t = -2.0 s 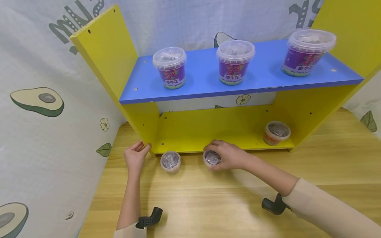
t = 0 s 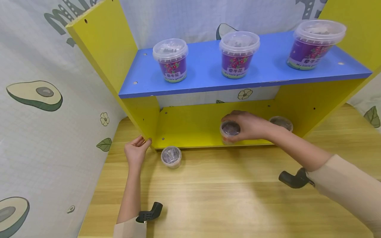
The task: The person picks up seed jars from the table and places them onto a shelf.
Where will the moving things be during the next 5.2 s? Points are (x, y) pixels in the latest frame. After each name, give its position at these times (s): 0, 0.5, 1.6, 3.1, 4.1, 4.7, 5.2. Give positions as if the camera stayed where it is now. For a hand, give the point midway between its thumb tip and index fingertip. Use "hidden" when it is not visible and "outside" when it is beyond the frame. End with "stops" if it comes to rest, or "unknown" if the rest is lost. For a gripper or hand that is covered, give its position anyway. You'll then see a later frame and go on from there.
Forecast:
right hand: (232, 132) (231, 130) (228, 130) (226, 129) (208, 153) (207, 159) (201, 158)

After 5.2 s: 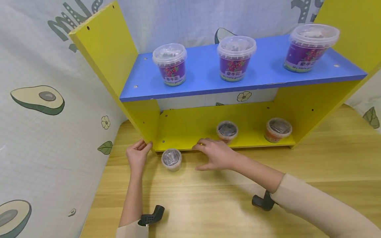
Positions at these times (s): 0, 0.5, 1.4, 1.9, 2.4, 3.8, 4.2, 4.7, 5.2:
small orange seed jar with clear lid: (172, 159) (172, 159) (172, 159) (171, 160) (170, 160) (174, 156) (176, 149) (180, 137) (179, 133)
right hand: (201, 160) (187, 160) (176, 164) (173, 164) (172, 164) (176, 160) (177, 152) (182, 140) (181, 135)

